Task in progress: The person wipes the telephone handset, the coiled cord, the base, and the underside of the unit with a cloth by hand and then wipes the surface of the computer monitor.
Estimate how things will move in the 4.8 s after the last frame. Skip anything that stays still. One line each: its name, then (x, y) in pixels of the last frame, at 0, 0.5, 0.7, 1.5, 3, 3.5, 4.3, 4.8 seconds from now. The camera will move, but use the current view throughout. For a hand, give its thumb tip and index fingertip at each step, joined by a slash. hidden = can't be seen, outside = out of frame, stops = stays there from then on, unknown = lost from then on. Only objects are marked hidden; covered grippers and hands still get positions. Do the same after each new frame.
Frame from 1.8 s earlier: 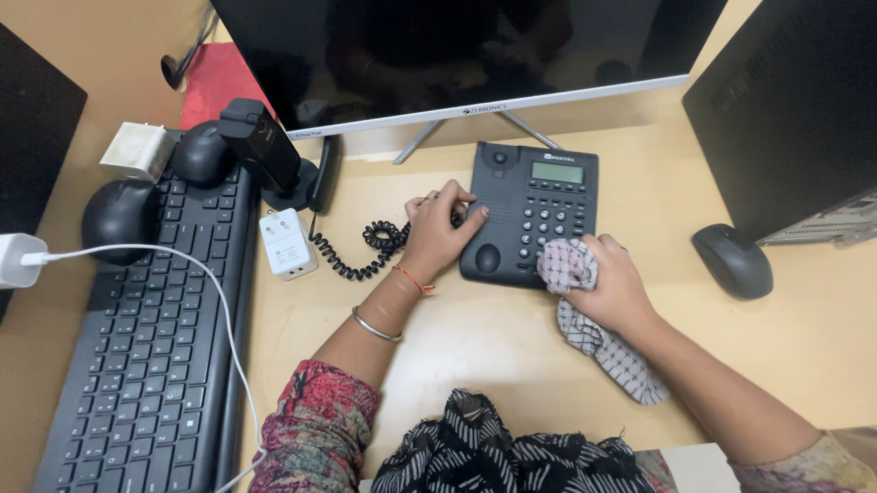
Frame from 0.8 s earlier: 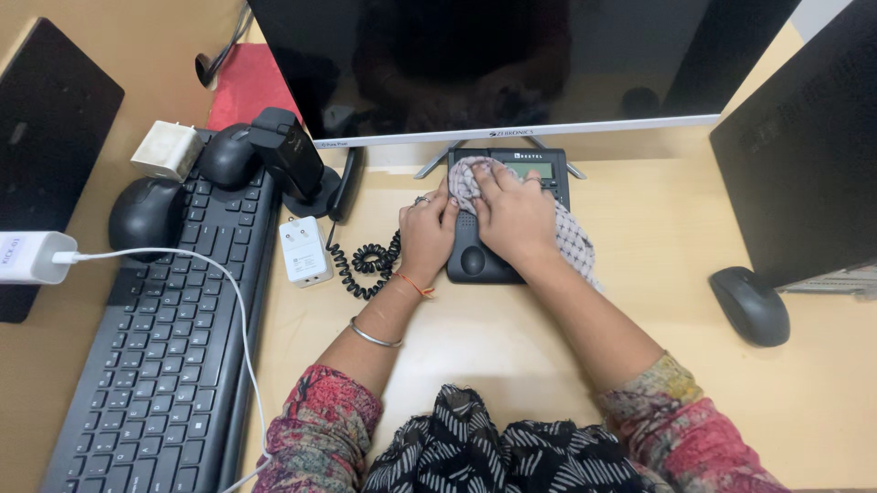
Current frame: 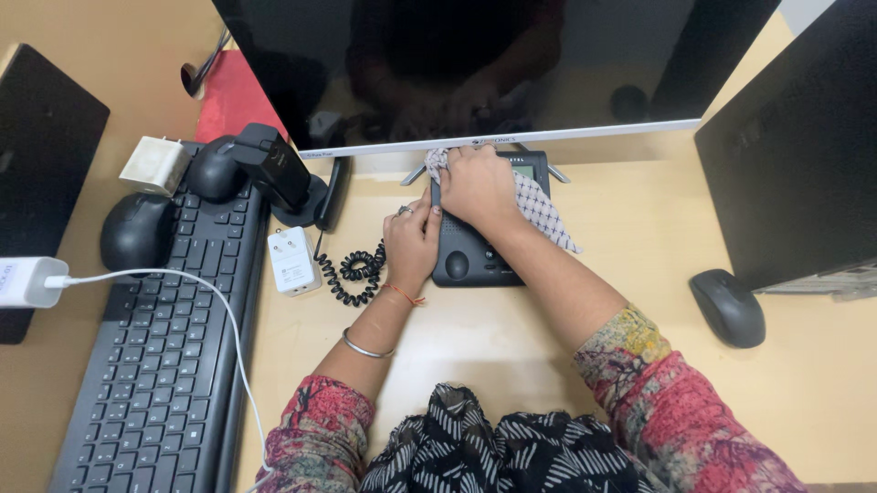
black desk telephone base: (491, 219) (486, 270) (477, 269) (477, 233) (506, 229) (511, 225) (509, 224) (503, 223)
white checked cloth: (514, 203) (499, 248) (496, 249) (493, 219) (511, 224) (496, 221) (505, 203) (535, 280)
left hand: (436, 210)/(433, 188) (432, 265)/(430, 241) (427, 261)/(425, 239) (427, 227)/(424, 207) (447, 224)/(448, 218) (451, 219)/(449, 207) (447, 215)/(451, 201) (447, 213)/(447, 189)
right hand: (440, 173)/(456, 164) (441, 231)/(454, 218) (432, 235)/(445, 222) (435, 205)/(438, 182) (467, 237)/(458, 197) (462, 227)/(459, 182) (454, 178)/(467, 150) (492, 294)/(489, 255)

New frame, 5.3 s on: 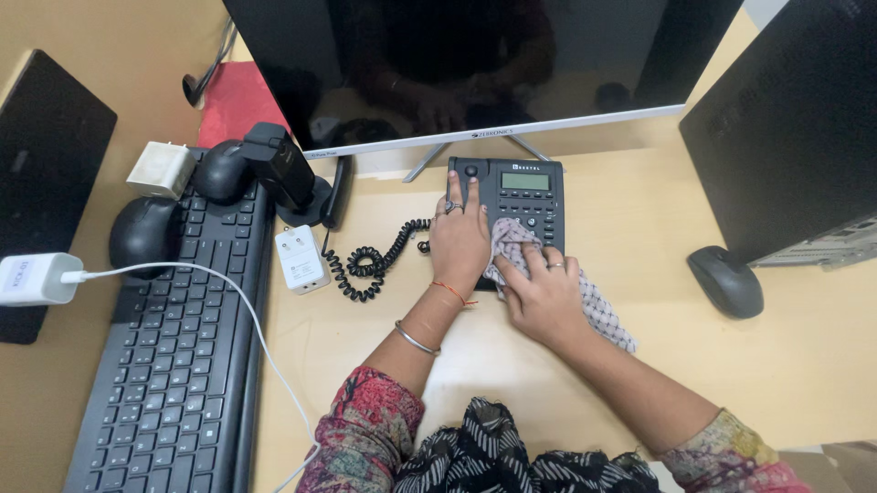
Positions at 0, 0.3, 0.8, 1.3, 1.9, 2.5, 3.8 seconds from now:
white checked cloth: (551, 279) (553, 232) (542, 195) (561, 209) (588, 313) (564, 210) (529, 262)
left hand: (482, 210)/(471, 179) (485, 211)/(476, 181) (500, 219)/(479, 177) (489, 214)/(478, 176) (494, 212)/(474, 174) (492, 214)/(469, 174) (452, 215)/(437, 177)
right hand: (509, 288)/(498, 259) (505, 217)/(499, 190) (492, 164)/(492, 144) (537, 179)/(555, 150) (556, 255)/(579, 254) (562, 142)/(565, 158) (489, 288)/(478, 253)

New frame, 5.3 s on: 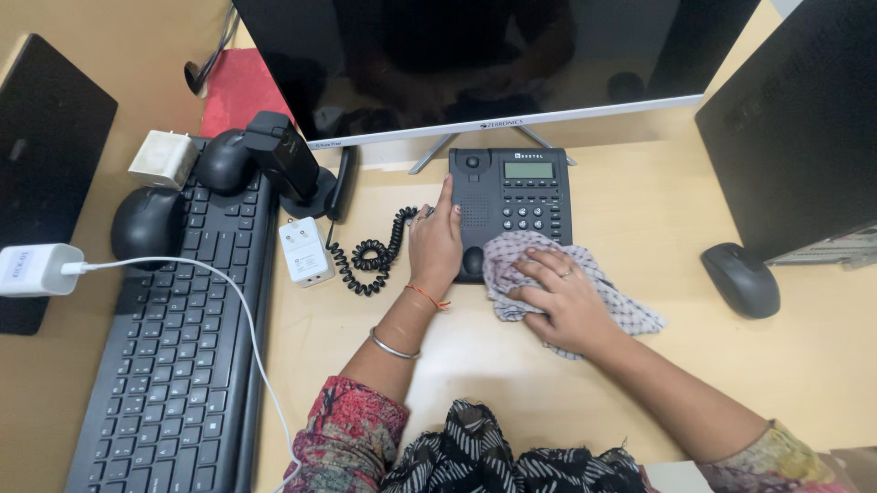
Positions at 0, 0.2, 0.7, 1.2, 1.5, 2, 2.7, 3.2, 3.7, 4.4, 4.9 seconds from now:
black desk telephone base: (510, 215) (503, 211) (514, 222) (518, 220) (516, 217) (515, 220) (501, 229) (502, 225) (490, 218) stops
white checked cloth: (558, 286) (629, 287) (663, 206) (532, 217) (516, 240) (528, 240) (531, 243) (554, 248) (548, 226) (561, 254) (547, 238)
left hand: (456, 208)/(448, 174) (452, 208)/(441, 175) (465, 210)/(460, 179) (465, 212)/(459, 186) (460, 211)/(460, 183) (459, 215)/(459, 187) (461, 236)/(453, 186) (489, 212)/(493, 173) (480, 208)/(472, 171) (480, 208)/(465, 169) (475, 210)/(464, 173)
right hand: (530, 314)/(515, 293) (592, 294)/(585, 272) (699, 182)/(701, 178) (496, 195)/(501, 161) (489, 235)/(481, 194) (510, 235)/(494, 194) (530, 255)/(517, 206) (521, 227)/(524, 185) (507, 190)/(505, 154) (526, 224)/(504, 190) (508, 233)/(489, 203)

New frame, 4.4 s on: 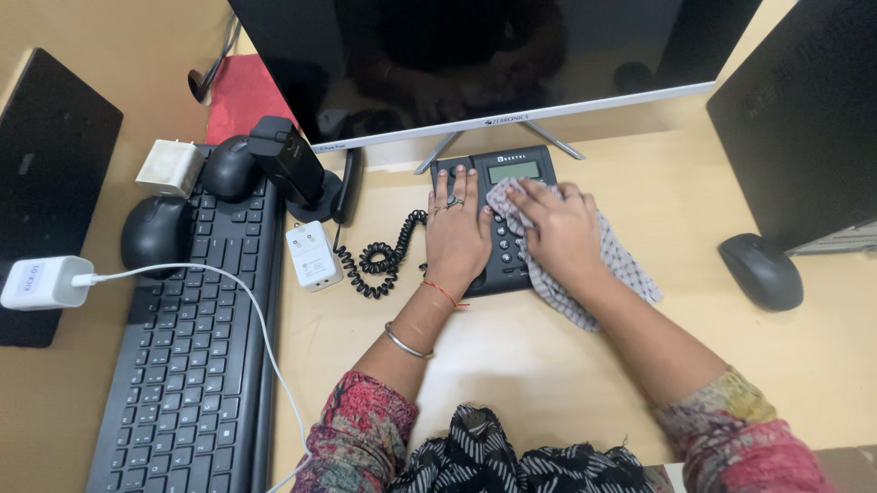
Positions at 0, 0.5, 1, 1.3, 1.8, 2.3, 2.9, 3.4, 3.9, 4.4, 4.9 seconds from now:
black desk telephone base: (497, 220) (501, 218) (500, 219) (497, 220) (500, 219) (500, 222) (495, 217) (505, 205) (522, 193) (533, 177) (541, 179)
white checked cloth: (569, 255) (555, 239) (610, 273) (606, 268) (584, 260) (556, 198) (579, 248) (569, 244) (529, 217) (515, 215) (560, 182)
left hand: (486, 210)/(470, 171) (481, 212)/(470, 174) (496, 220)/(471, 171) (497, 218)/(469, 171) (491, 216)/(468, 171) (493, 221)/(467, 174) (501, 213)/(455, 173) (486, 204)/(466, 167) (462, 222)/(499, 180) (506, 248)/(499, 210) (506, 248)/(506, 215)
right hand: (532, 225)/(510, 191) (514, 234)/(495, 205) (567, 238)/(568, 218) (564, 229)/(565, 209) (538, 250)/(514, 232) (513, 164)/(496, 145) (556, 175)/(556, 174) (558, 223)/(570, 187) (531, 209)/(539, 173) (517, 241)/(499, 209) (559, 189)/(550, 147)

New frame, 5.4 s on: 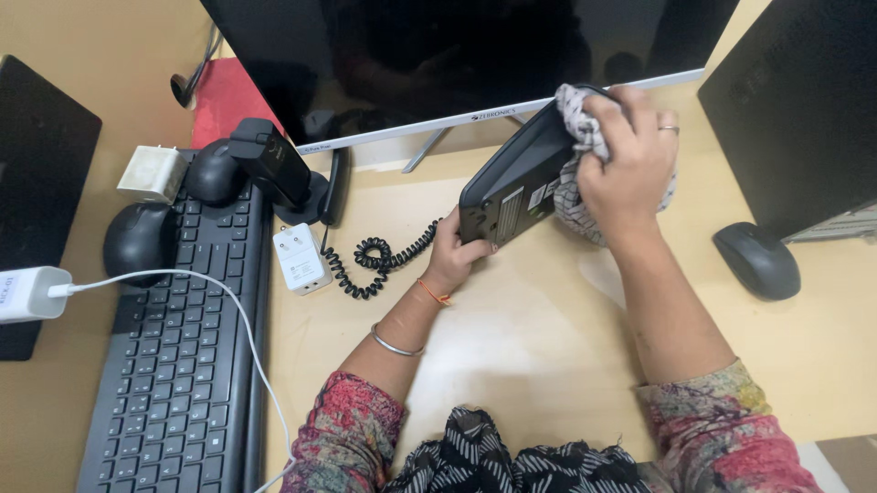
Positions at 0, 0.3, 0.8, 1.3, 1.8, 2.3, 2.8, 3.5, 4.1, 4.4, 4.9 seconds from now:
black desk telephone base: (532, 175) (525, 174) (512, 186) (507, 179) (509, 182) (509, 188) (512, 190) (514, 186) (544, 199) (556, 197) (573, 203)
white checked cloth: (596, 164) (530, 184) (567, 187) (525, 245) (544, 252) (623, 233) (627, 200) (624, 225) (628, 214) (630, 246) (639, 260)
left hand: (489, 246)/(492, 209) (481, 245)/(487, 213) (472, 234)/(479, 211) (421, 195)/(470, 188) (434, 190)/(472, 190) (438, 190)/(470, 191) (479, 213)/(480, 201) (493, 227)/(490, 210) (505, 242)/(504, 226) (516, 252)/(513, 239) (523, 278)/(531, 217)
right hand: (602, 149)/(589, 104) (522, 192)/(507, 147) (560, 165)/(559, 113) (476, 263)/(448, 226) (499, 283)/(477, 279) (566, 253)/(566, 247) (616, 191)/(634, 148) (544, 170)/(573, 179) (661, 166)/(643, 140) (623, 169)/(610, 177) (613, 170)/(607, 180)

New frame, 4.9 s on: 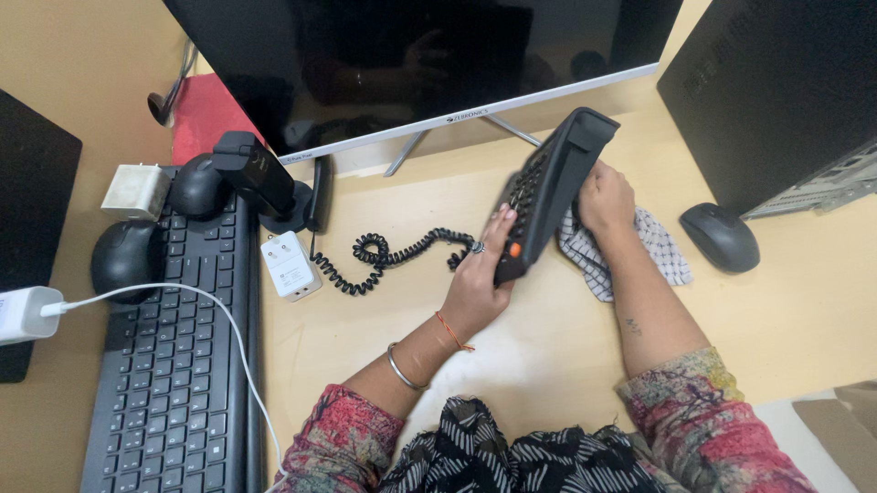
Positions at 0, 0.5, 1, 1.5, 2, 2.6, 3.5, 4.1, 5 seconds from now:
black desk telephone base: (548, 194) (485, 204) (490, 205) (490, 203) (492, 203) (492, 205) (498, 214) (497, 209) (488, 212)
white checked cloth: (617, 245) (600, 183) (522, 218) (496, 184) (496, 183) (513, 230) (540, 198) (543, 203) (550, 252)
left hand: (505, 271)/(507, 210) (515, 274)/(515, 214) (435, 205)/(432, 201) (434, 207)/(431, 207) (433, 214)/(428, 221) (427, 219)/(427, 188) (442, 211)/(437, 183) (438, 207)/(436, 180) (430, 211)/(428, 203)
right hand: (585, 159)/(581, 170) (659, 128)/(623, 114) (470, 231)/(468, 193) (427, 158)/(449, 137) (439, 188)/(442, 156) (458, 250)/(456, 207) (519, 185)/(516, 147) (527, 184)/(526, 147) (483, 280)/(512, 211)

